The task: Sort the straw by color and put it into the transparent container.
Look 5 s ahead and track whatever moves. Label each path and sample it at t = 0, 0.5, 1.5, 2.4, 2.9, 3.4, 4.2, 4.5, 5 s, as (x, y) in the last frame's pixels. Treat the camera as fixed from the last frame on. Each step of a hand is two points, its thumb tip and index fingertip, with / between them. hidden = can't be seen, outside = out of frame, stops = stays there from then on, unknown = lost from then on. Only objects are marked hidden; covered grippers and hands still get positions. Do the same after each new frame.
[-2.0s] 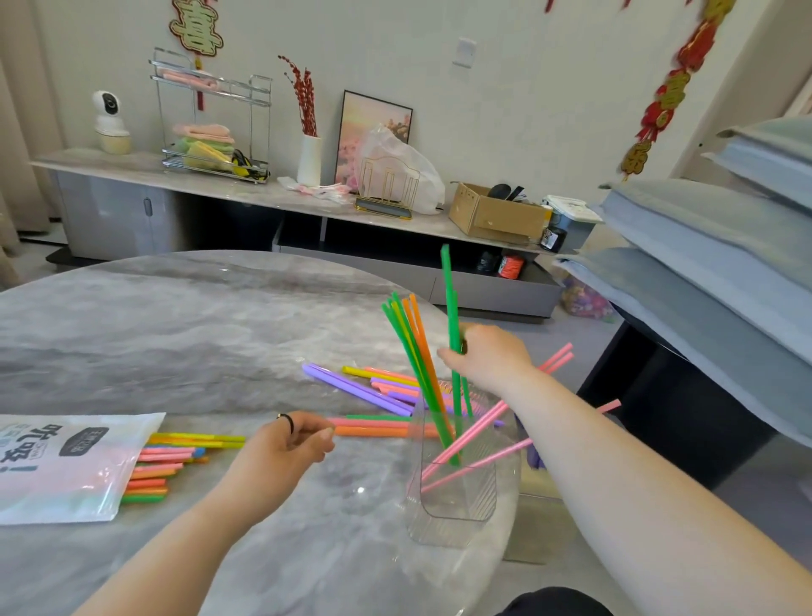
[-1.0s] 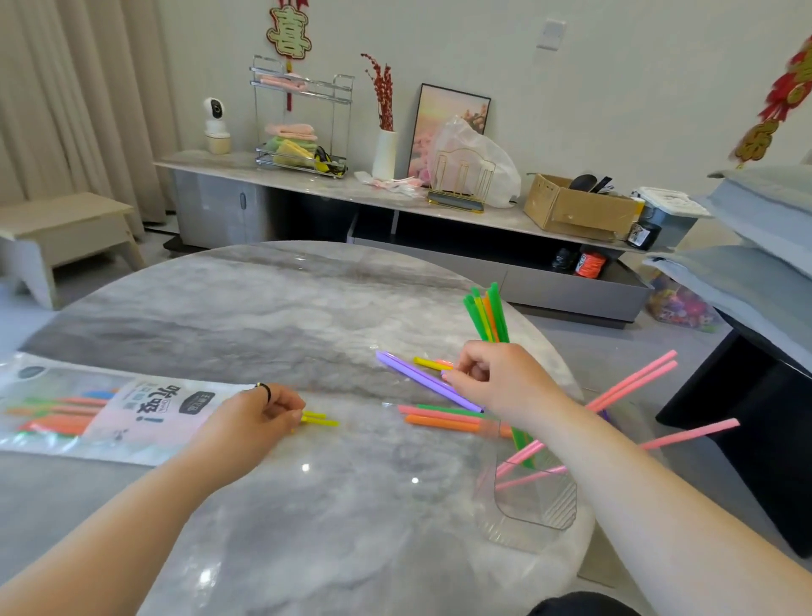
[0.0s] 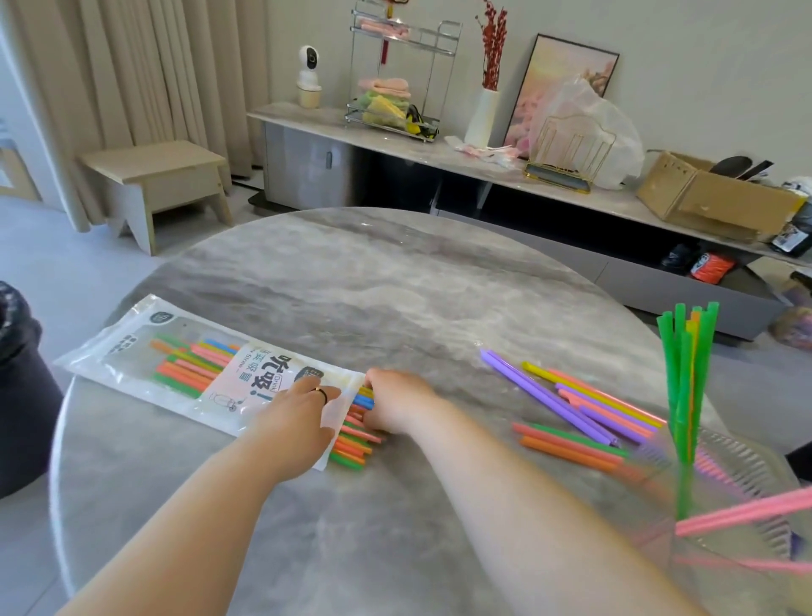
transparent plastic container: (704, 508) (704, 508) (704, 508) (704, 508) (704, 508) (704, 508) (704, 508) (704, 508) (654, 483)
plastic straw bag: (213, 377) (223, 375) (218, 370) (245, 373) stops
blue straws: (289, 372) (365, 395) (413, 408) outside (596, 612) outside (696, 564) (759, 577) (641, 543)
yellow straws: (336, 381) (389, 389) hidden (546, 518) (537, 490) (524, 483) (508, 447) (515, 452) (484, 440)
orange straws: hidden (377, 389) (413, 396) (546, 516) (534, 497) (521, 497) (500, 461) (510, 467) (476, 456)
pair of pink straws: hidden hidden (410, 400) (531, 535) (525, 535) (516, 533) (507, 488) (509, 500) (479, 480)
left hand: (330, 412)/(341, 373) (334, 422)/(336, 368) (333, 428)/(335, 385) (580, 540)/(572, 537) (570, 527)/(560, 558) (563, 525)/(560, 555) (536, 459)/(543, 480) (544, 464)/(554, 487) (513, 439)/(523, 457)
right hand: (369, 408)/(369, 387) (412, 411)/(407, 403) (465, 420)/(464, 414) (595, 455)/(591, 475) (655, 439)/(642, 392) (568, 438)/(599, 496) (777, 485)/(784, 542) outside (701, 470)/(705, 509)

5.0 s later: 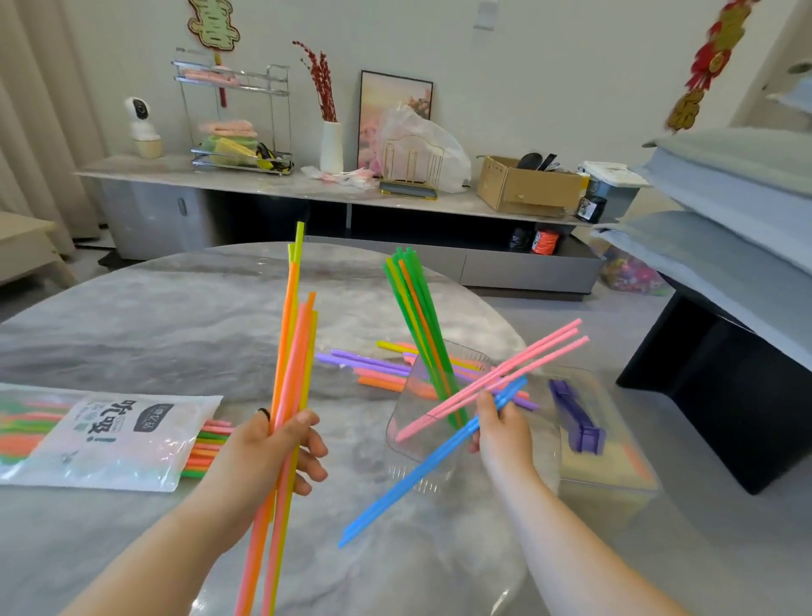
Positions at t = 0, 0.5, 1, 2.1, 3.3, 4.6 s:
transparent plastic container: (438, 413) (394, 386) (364, 398) (351, 411) stops
blue straws: (434, 461) (393, 470) (409, 467) (405, 368) (404, 388) (404, 388)
yellow straws: (289, 419) (264, 412) (267, 411) (249, 414) (283, 404) (325, 366)
orange straws: (274, 432) (248, 424) (255, 424) (234, 422) (265, 425) (278, 421)
pair of pink straws: (279, 451) (252, 444) (255, 448) (234, 455) (264, 450) (267, 441)
left hand: (307, 410)/(316, 421) (279, 397)/(287, 407) (283, 397)/(292, 407) (263, 403)/(275, 411) (297, 410)/(314, 422) (319, 431)/(309, 453)
right hand: (478, 393)/(475, 420) (416, 379)/(422, 401) (401, 373)/(415, 395) (422, 329)/(422, 346) (347, 441)/(360, 457) (334, 262)/(317, 287)

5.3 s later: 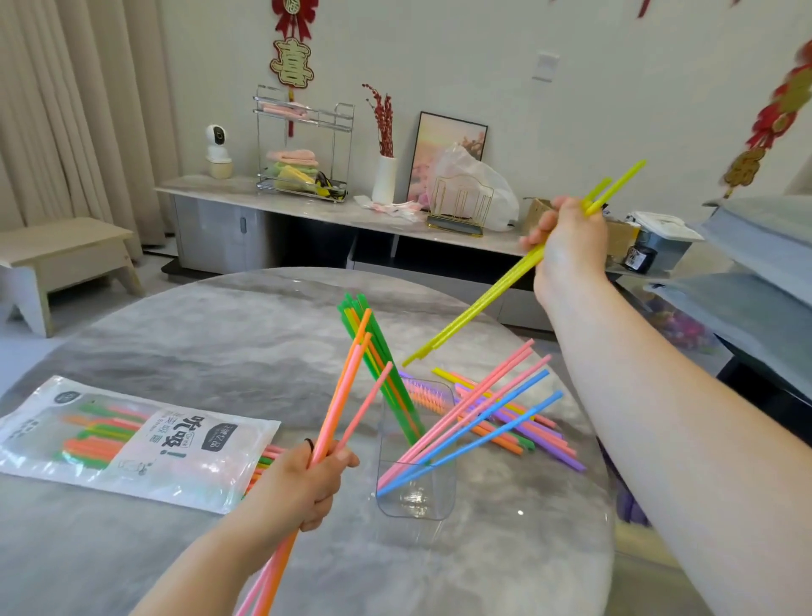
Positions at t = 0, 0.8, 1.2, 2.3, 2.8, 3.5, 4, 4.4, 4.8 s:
yellow straws: (523, 267) (425, 346) (420, 354) (387, 364) stops
orange straws: (317, 457) (315, 453) (313, 452) (338, 470) (396, 381) (467, 295) (413, 353) (404, 373) (404, 373)
pair of pink straws: (313, 472) (310, 472) (306, 475) (333, 480) (322, 493) (306, 485) (310, 480) (319, 490) (360, 475)
left hand: (345, 447)/(352, 466) (339, 436)/(350, 456) (337, 434)/(348, 455) (364, 466)/(362, 502) (361, 457)/(369, 481) (332, 418)/(349, 462) (338, 430)/(346, 458) (354, 448)/(361, 469) (378, 479)/(377, 485)
right hand: (559, 213)/(549, 204) (412, 304)/(407, 317) (399, 321)/(398, 345) (369, 338)/(360, 366) (442, 267)/(432, 294) (457, 253)/(458, 283) (398, 356)/(410, 357) (421, 391)/(430, 361) (396, 404)/(394, 431)

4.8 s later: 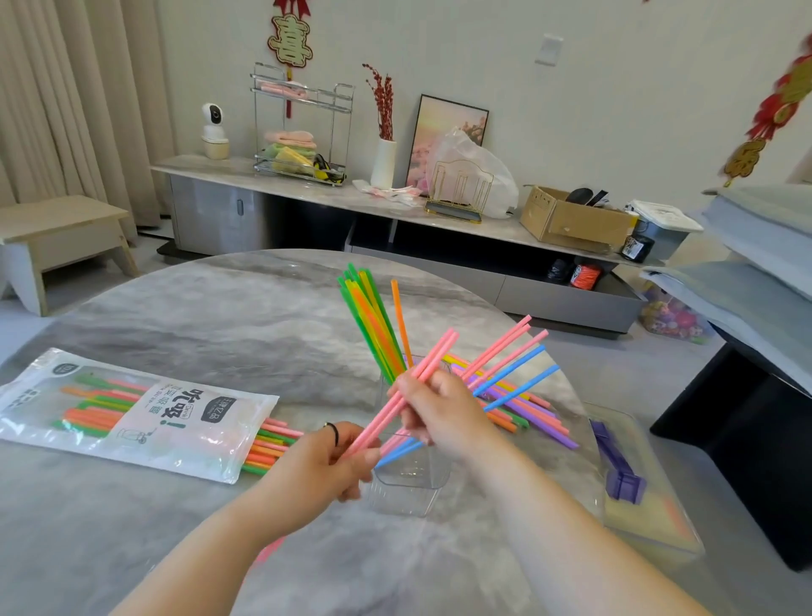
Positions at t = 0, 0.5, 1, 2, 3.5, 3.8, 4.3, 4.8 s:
plastic straw bag: (134, 414) (134, 414) (134, 414) (130, 412) (147, 408) stops
pair of pink straws: (359, 445) (479, 361) (454, 384) (465, 371) stops
bunch of pink and coral straws: hidden (201, 412) (201, 412) (189, 397) (365, 436) (408, 421) (403, 499) (383, 457)
green and yellow straw pair: hidden hidden hidden (193, 395) (374, 426) (404, 388) (410, 474) (369, 449)
left hand: (377, 447)/(376, 452) (343, 435)/(351, 423) (379, 478)/(391, 441) (193, 465)/(193, 405) (205, 450)/(183, 414) (212, 386)/(222, 383) (389, 493)/(366, 490) (394, 459)/(381, 480)
right hand: (395, 374)/(393, 399) (506, 314)/(497, 338) (466, 368)/(470, 398) (257, 429)/(257, 428) (428, 453)/(439, 465) (479, 433)/(496, 451) (468, 482)/(481, 492) (452, 373)/(464, 405)

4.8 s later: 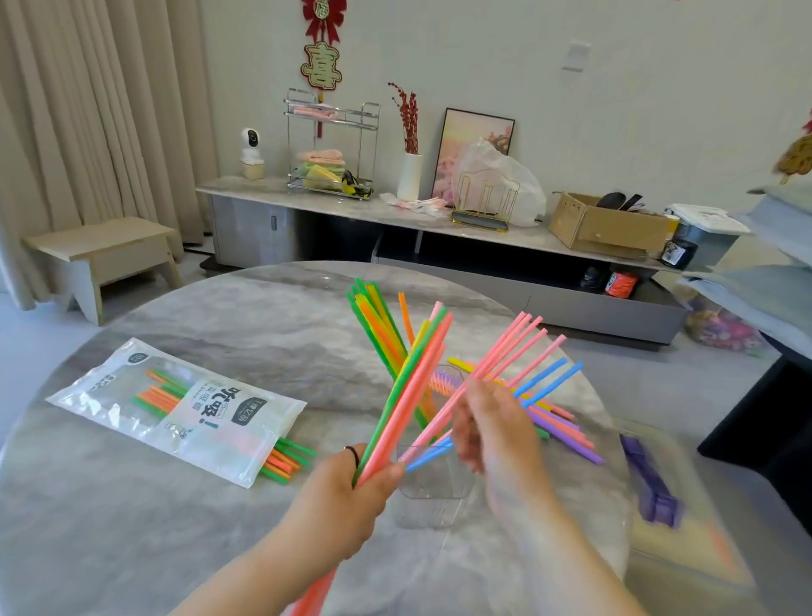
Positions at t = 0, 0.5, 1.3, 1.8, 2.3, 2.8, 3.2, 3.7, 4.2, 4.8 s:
bunch of pink and coral straws: (378, 457) (394, 467) (389, 491) (399, 498) (400, 502) (396, 499) (401, 494) (427, 489) (540, 406) (500, 365)
green and yellow straw pair: (369, 451) (378, 468) (360, 480) (375, 483) (379, 488) (373, 482) (367, 484) (347, 477) (330, 457) (334, 459)
left hand: (395, 461)/(380, 482) (409, 493)/(397, 501) (382, 477)/(389, 515) (387, 493)/(401, 544) (392, 499)/(402, 541) (391, 486)/(412, 540) (380, 481)/(406, 520) (358, 474)/(375, 502) (343, 453)/(361, 478) (348, 455)/(362, 483)
right hand: (450, 376)/(462, 409) (380, 450)/(404, 468) (394, 442)/(397, 470) (391, 451)/(395, 485) (379, 459)/(396, 503) (394, 451)/(402, 488) (396, 448)/(402, 481) (440, 427)/(440, 457) (549, 355)/(536, 384) (503, 334)/(497, 346)

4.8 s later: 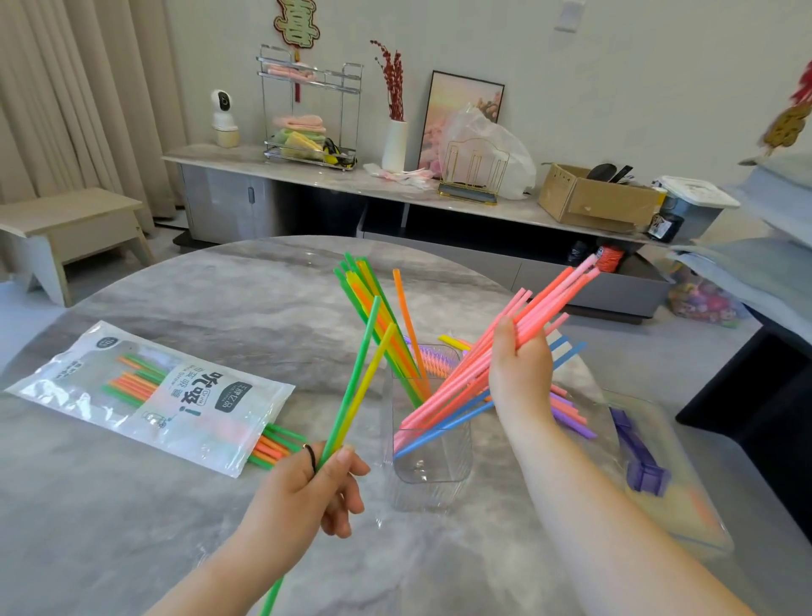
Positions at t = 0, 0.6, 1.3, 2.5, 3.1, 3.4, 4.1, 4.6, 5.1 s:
bunch of pink and coral straws: (501, 345) (476, 375) stops
green and yellow straw pair: (329, 451) (332, 451) (354, 457) (414, 335) (401, 335) stops
bunch of green and orange straws: (203, 413) (203, 413) (203, 413) (203, 413) (203, 413) (203, 413) (195, 412) (195, 412) (220, 409)
left hand: (342, 444)/(359, 473) (344, 442)/(358, 482) (360, 451)/(377, 495) (294, 414)/(308, 406) (235, 398)/(257, 403) (212, 411)/(217, 400) (189, 449)/(203, 405) (186, 453)/(213, 411) (180, 445)/(203, 395)
right hand: (505, 312)/(497, 325) (458, 350)/(458, 382) (378, 396)/(379, 409) (403, 334)/(409, 337) (416, 337)/(419, 321) (299, 407)/(296, 406) (261, 436)/(275, 409) (268, 435)/(271, 424) (264, 455)/(286, 417)

